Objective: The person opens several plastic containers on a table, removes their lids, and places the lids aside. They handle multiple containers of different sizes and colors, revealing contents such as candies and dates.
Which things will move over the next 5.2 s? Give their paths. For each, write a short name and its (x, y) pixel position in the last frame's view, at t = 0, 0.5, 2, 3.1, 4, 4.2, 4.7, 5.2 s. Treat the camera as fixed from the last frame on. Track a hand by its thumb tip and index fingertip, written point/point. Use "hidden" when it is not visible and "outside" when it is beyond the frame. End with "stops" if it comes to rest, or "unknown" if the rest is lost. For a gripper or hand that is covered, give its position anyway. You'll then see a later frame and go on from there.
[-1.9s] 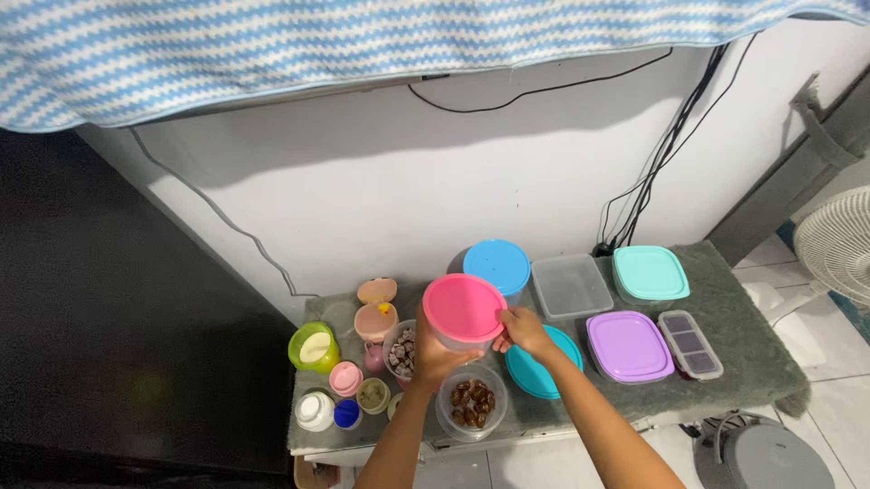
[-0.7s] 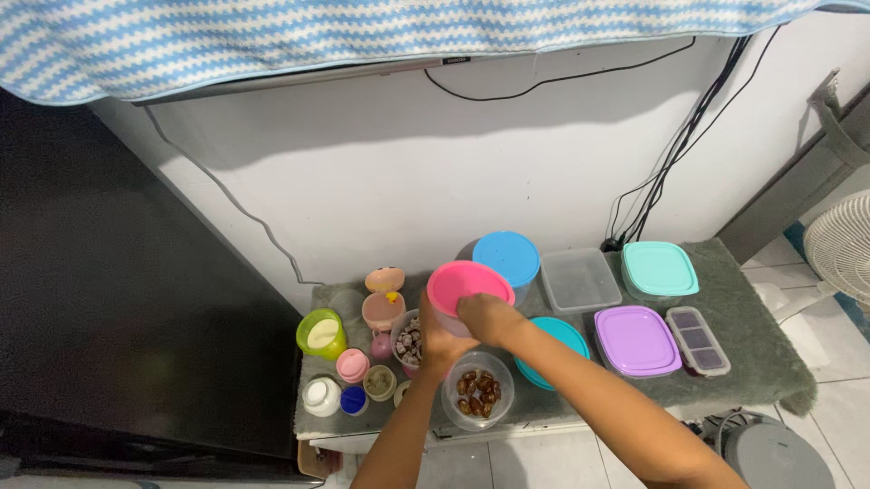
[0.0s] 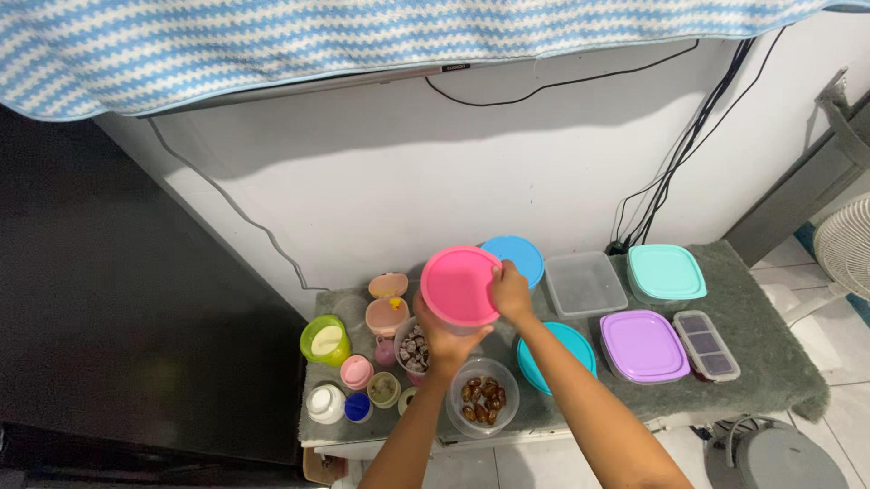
round pink lid: (462, 285) (477, 293) (482, 329) (449, 309) stops
small clear round tub with crumbs: (458, 302) (471, 311) (458, 307) (433, 300) (442, 300) stops
left hand: (493, 327)/(427, 285) (498, 339)/(455, 280) (476, 344)/(430, 305) (431, 308)/(405, 303) (492, 332)/(476, 318) (497, 326)/(480, 312) (493, 295)/(481, 292) (513, 296)/(480, 280)
right hand: (494, 264)/(499, 266) (470, 287)/(491, 259) (504, 329)/(501, 322) (462, 309)/(465, 302) (525, 310)/(523, 312) (539, 304)/(538, 305) (529, 286)/(530, 294) (533, 280)/(532, 291)

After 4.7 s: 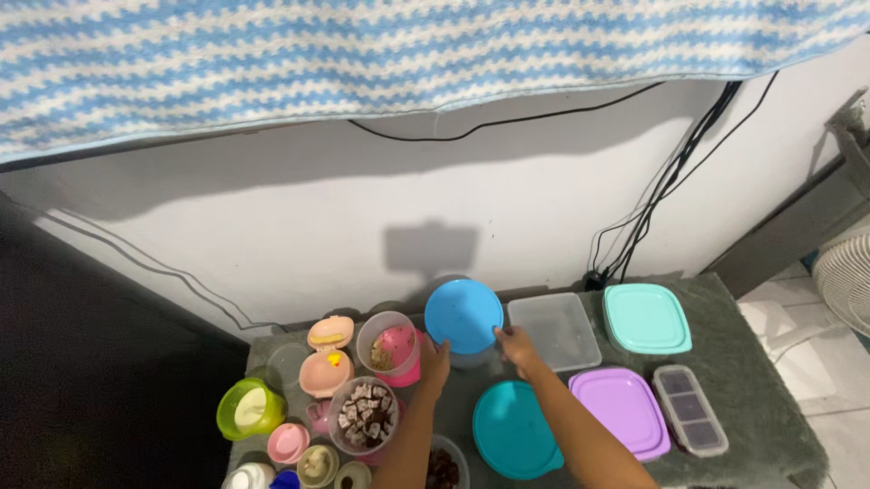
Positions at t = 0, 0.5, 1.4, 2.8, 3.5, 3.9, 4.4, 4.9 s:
round blue lid: (464, 315) (465, 309) (478, 360) (483, 355) (531, 392) (538, 382) (530, 361) (530, 335)
tall clear tub with snack packets: (465, 336) (468, 333) (479, 402) (485, 410) (530, 438) (532, 432) (532, 430) (473, 364)
left hand: (450, 338)/(437, 331) (468, 347)/(432, 324) (499, 414)/(442, 346) (497, 410)/(446, 348) (542, 447)/(481, 368) (541, 432)/(486, 357) (544, 446)/(487, 365) (491, 393)/(434, 351)
right hand: (492, 326)/(494, 333) (496, 321)/(496, 331) (512, 385)/(485, 336) (499, 392)/(482, 343) (528, 429)/(518, 385) (539, 421)/(524, 374) (537, 377)/(521, 349) (538, 341)/(547, 327)

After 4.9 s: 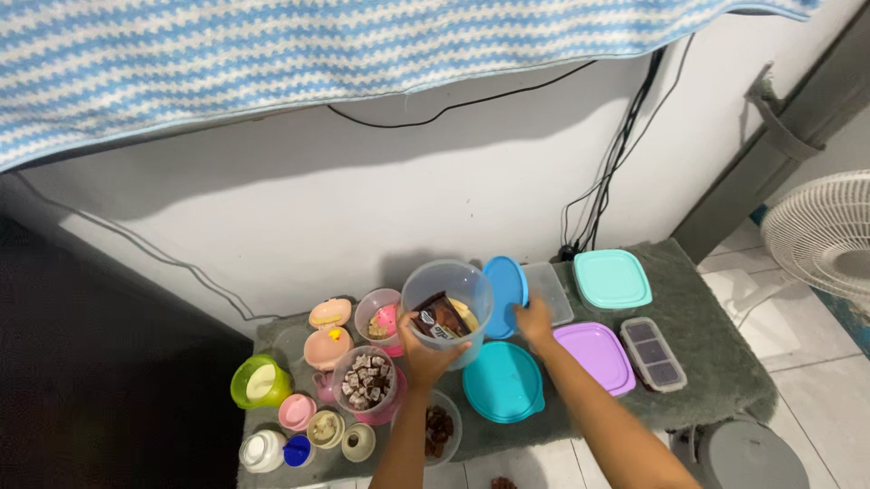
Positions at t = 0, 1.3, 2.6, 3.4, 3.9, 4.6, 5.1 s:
round blue lid: (503, 296) (457, 339) stops
round teal lid: (503, 380) (503, 380) (501, 392) (528, 371) (530, 381) (526, 374) (532, 381)
shallow clear round bowl: (502, 386) (502, 386) (501, 398) (528, 378) (523, 383) (518, 376) (521, 385)
left hand: (468, 343)/(417, 312) (462, 338)/(418, 321) (488, 365)/(476, 362) (474, 386)/(483, 364) (445, 385)/(477, 340) (459, 379)/(478, 339) (465, 383)/(487, 339)
right hand: (513, 305)/(521, 292) (475, 310)/(466, 315) (513, 380)/(534, 372) (558, 370)/(571, 345) (554, 401)/(560, 351) (561, 396)/(549, 383) (546, 403)/(547, 400)

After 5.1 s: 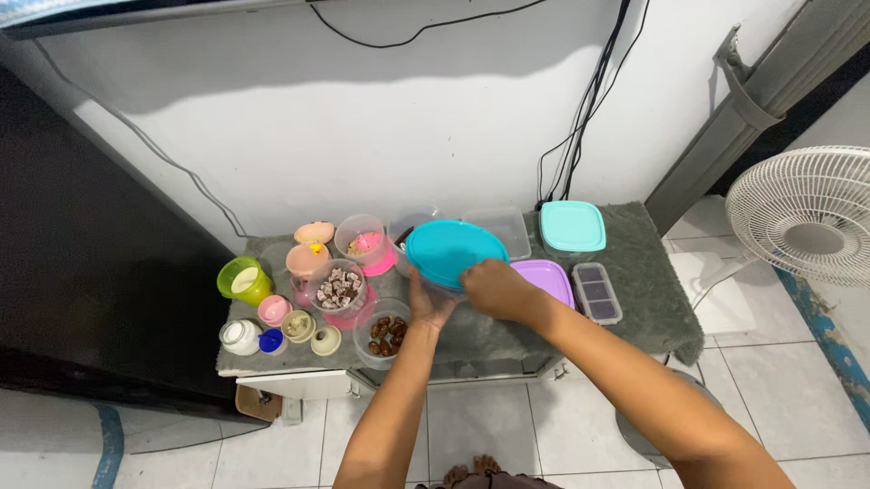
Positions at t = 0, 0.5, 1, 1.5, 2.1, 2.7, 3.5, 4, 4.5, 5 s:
round teal lid: (457, 254) (456, 250) (457, 228) (486, 288) (459, 319) (467, 319) stops
shallow clear round bowl: (453, 268) (451, 270) (442, 274) (438, 286) (443, 304) stops
square purple lid: (544, 284) (544, 284) (544, 284) (544, 284) (544, 284) (544, 284) (528, 293) (547, 273) (559, 270) (567, 242)
clear square tub: (542, 291) (542, 291) (542, 291) (542, 291) (542, 291) (542, 291) (526, 302) (547, 285) (551, 284) (545, 256)
left hand: (408, 268)/(440, 247) (412, 263)/(442, 252) (408, 285)/(427, 268) (409, 304)/(415, 289) (439, 320)/(442, 315) (494, 302)/(493, 302) (507, 302)/(495, 301) (522, 283)/(502, 270) (501, 251)/(526, 268) (513, 247)/(531, 252)
right hand: (475, 291)/(477, 290) (475, 288)/(469, 281) (484, 247)/(486, 243) (499, 297)/(503, 297) (482, 319)/(480, 324) (516, 302)/(524, 291) (551, 304)/(555, 296) (577, 274)/(576, 265) (591, 256)/(584, 244) (531, 266)/(547, 252)

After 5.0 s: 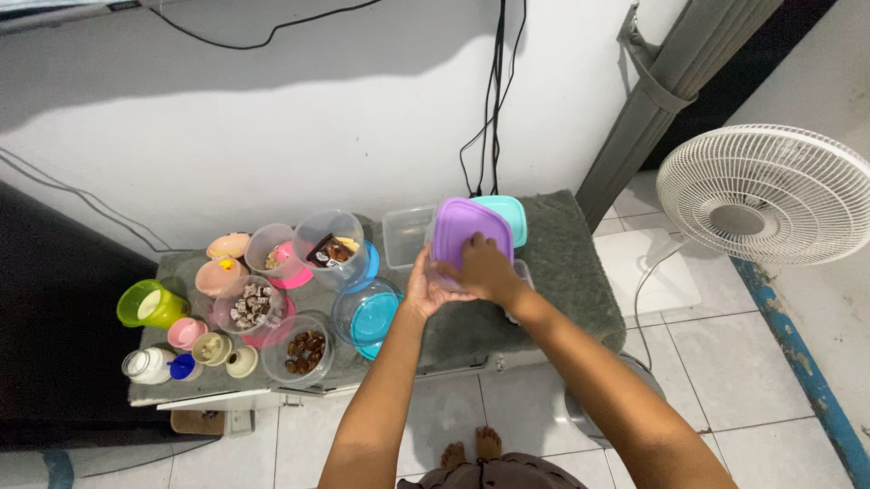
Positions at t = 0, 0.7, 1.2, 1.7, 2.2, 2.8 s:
left hand: (424, 245)/(451, 248) (428, 245)/(432, 249) (435, 246)/(436, 245) (439, 240)/(434, 240) (422, 243)/(413, 236) (439, 253)/(413, 245)
right hand: (438, 265)/(462, 249) (451, 270)/(463, 261) (463, 268)/(471, 267) (470, 264)/(474, 265) (468, 258)/(475, 260) (460, 248)/(467, 248)

